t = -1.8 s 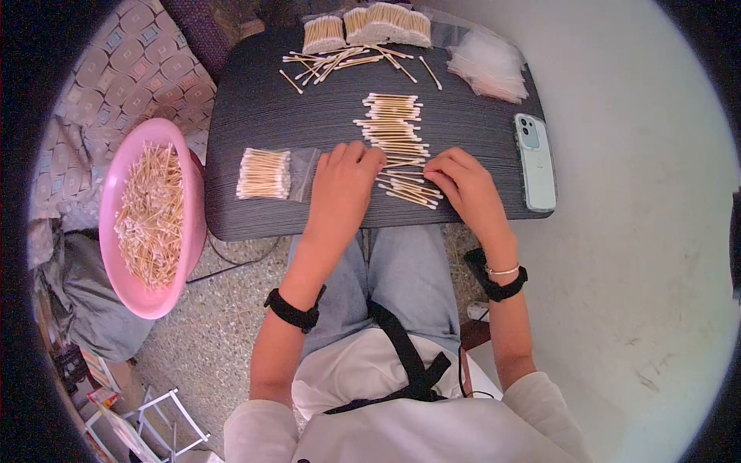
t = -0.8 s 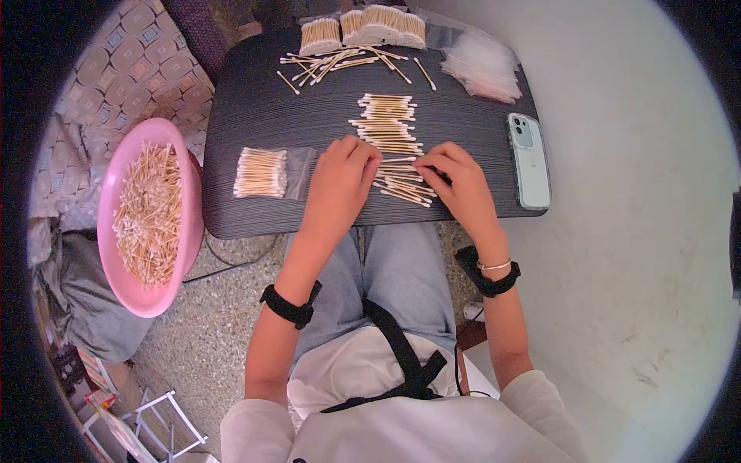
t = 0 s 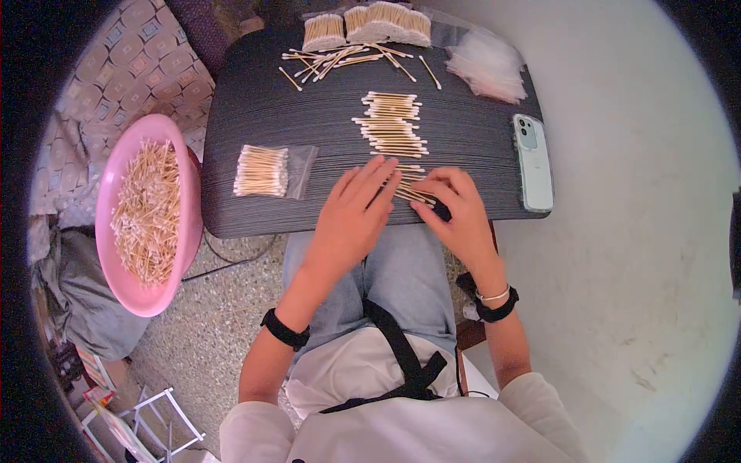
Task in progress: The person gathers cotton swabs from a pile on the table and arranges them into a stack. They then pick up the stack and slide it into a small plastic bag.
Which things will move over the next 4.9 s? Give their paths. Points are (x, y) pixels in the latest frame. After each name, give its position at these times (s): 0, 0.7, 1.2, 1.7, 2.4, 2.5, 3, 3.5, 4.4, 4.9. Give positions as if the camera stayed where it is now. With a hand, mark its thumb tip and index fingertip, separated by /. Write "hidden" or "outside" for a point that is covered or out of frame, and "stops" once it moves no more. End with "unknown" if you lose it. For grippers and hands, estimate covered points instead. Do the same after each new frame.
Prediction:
row of cotton swabs: (391, 123) (391, 123) (391, 123) (391, 123) (397, 140) (396, 138) (398, 134) (397, 126) stops
bunch of cotton swabs: (409, 185) (409, 184) (399, 171) (396, 169) (396, 171) (395, 170) (396, 171) stops
left hand: (387, 208)/(398, 177) (393, 220)/(396, 173) (389, 186)/(355, 130) (372, 141)/(335, 101) (371, 120)/(358, 92) (371, 114)/(367, 90) (352, 92)/(350, 74) (369, 121)/(357, 85) (389, 216)/(391, 171) (376, 198)/(368, 148)
right hand: (419, 201)/(420, 184) (424, 213)/(427, 184) (410, 184)/(426, 140) (417, 151)/(438, 111) (417, 142)/(424, 104) (411, 140)/(418, 103) (415, 122)/(421, 89) (425, 140)/(426, 106) (397, 213)/(401, 169) (400, 198)/(411, 154)

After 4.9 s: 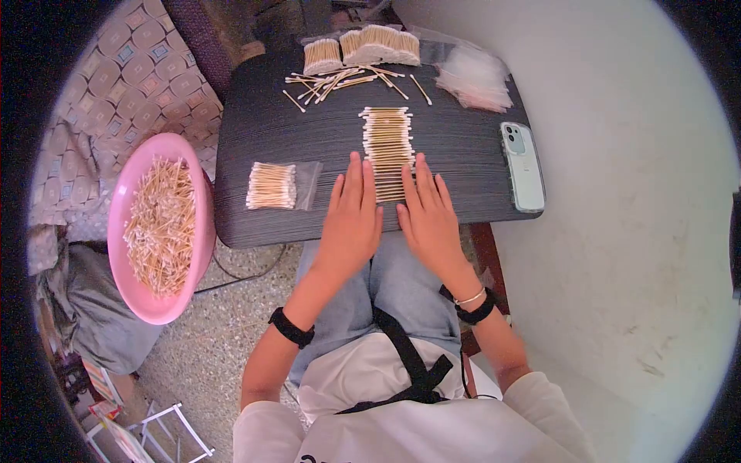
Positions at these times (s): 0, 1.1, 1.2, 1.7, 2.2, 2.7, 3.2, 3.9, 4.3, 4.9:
bunch of cotton swabs: (390, 185) (390, 186) (390, 189) (389, 196) (388, 204) (390, 204) (392, 203) (392, 204) (393, 216) (400, 255)
left hand: (378, 207)/(368, 162) (385, 205)/(386, 171) (383, 205)/(386, 174) (380, 213)/(384, 190) (384, 225)/(384, 196) (383, 214)/(383, 194) (382, 213)/(384, 185) (380, 210)/(382, 202) (379, 216)/(381, 206) (407, 228)/(419, 232)
right hand: (399, 207)/(407, 165) (401, 205)/(395, 175) (403, 204)/(395, 178) (395, 209)/(395, 194) (398, 206)/(398, 194) (396, 206)/(396, 194) (410, 212)/(395, 186) (398, 210)/(400, 201) (404, 218)/(402, 207) (386, 265)/(380, 271)

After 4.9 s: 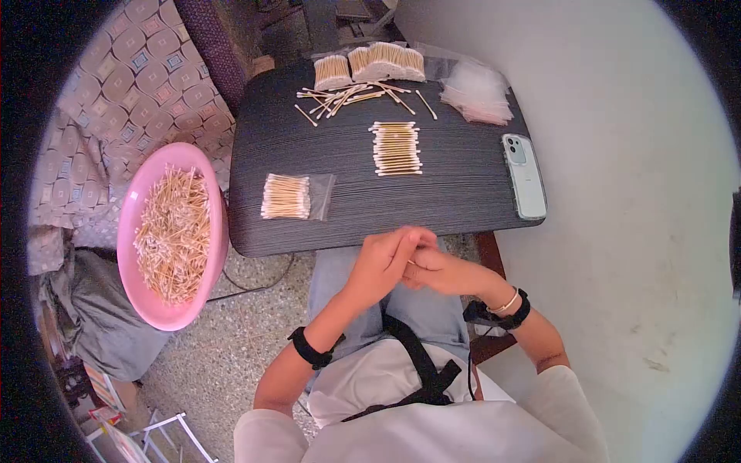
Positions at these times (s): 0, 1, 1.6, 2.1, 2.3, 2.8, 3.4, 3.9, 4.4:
small plastic bag of cotton swabs: (295, 197) (295, 197) (300, 205) (310, 222) stops
bunch of cotton swabs: (411, 262) (396, 237) (358, 233) (346, 230) (346, 229) (351, 224) hidden hidden hidden
left hand: (418, 236)/(429, 240) (345, 203)/(328, 194) (323, 210)/(323, 196) (336, 228)/(340, 211) (337, 231)/(341, 212) (341, 234)/(344, 212) (346, 238)/(345, 216) (357, 234)/(345, 214) (343, 227)/(344, 212)
right hand: (398, 272)/(391, 278) (400, 248)/(407, 258) (361, 240)/(370, 261) (346, 232)/(354, 255) (347, 223)/(352, 247) (347, 225)/(357, 228) (361, 243)/(358, 228) (353, 223)/(353, 212) (357, 223)/(362, 218)

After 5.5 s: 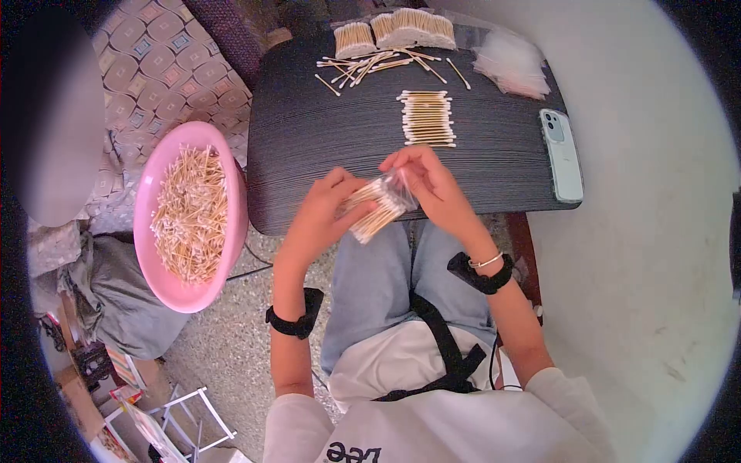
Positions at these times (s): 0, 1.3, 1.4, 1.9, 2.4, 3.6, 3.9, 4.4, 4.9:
small plastic bag of cotton swabs: (375, 206) (399, 184) (397, 183) (402, 187) (403, 198) (327, 157) stops
left hand: (369, 209)/(365, 181) (389, 181)/(391, 164) (386, 182)/(387, 166) (387, 177)/(397, 160) (379, 168)/(395, 164) (395, 162)/(379, 111) (426, 167)/(416, 127) (425, 168)/(414, 128) (418, 166)/(419, 135)
right hand: (400, 169)/(391, 162) (405, 177)/(399, 164) (403, 179)/(398, 164) (412, 169)/(397, 151) (413, 165)/(392, 156) (428, 161)/(437, 122) (432, 159)/(434, 124) (440, 162)/(431, 130) (440, 163)/(432, 133)

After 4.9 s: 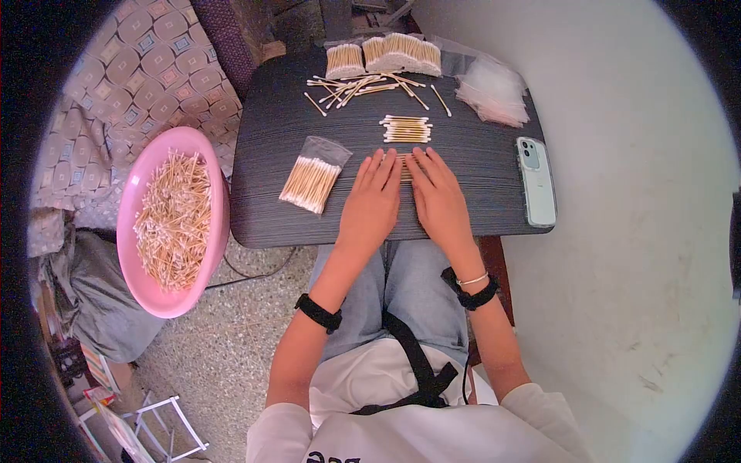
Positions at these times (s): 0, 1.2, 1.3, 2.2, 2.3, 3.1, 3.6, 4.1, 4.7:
small plastic bag of cotton swabs: (315, 177) (315, 177) (315, 177) (315, 177) (315, 177) (366, 203) (360, 206) (356, 206) (364, 210)
bunch of cotton swabs: (405, 169) (402, 187) (402, 188) (405, 183) (408, 184) (398, 204) (389, 211) (393, 214) (377, 208)
left hand: (396, 189)/(398, 160) (393, 194)/(397, 174) (392, 195)/(397, 175) (397, 189)/(392, 163) (370, 168)/(339, 134) (382, 227)/(385, 173) (391, 238)/(362, 184) (386, 223)/(387, 202) (361, 211)/(364, 189)
right hand: (417, 187)/(411, 158) (411, 192)/(411, 184) (409, 193)/(411, 186) (414, 187)/(410, 189) (416, 187)/(410, 189) (408, 200)/(401, 220) (398, 205)/(393, 231) (387, 204)/(390, 229) (382, 205)/(388, 217)

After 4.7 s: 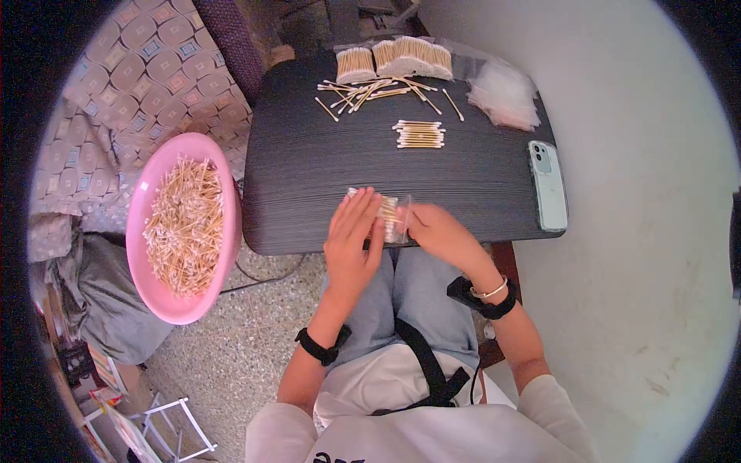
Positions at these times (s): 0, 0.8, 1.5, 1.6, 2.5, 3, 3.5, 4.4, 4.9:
right hand: (397, 212)/(402, 223) (405, 223)/(408, 216) (407, 219)/(406, 211) (404, 217)/(402, 209) (410, 221)/(409, 209) (408, 219)/(406, 212) (401, 229)/(401, 212) (409, 227)/(410, 215) (410, 229)/(409, 220)

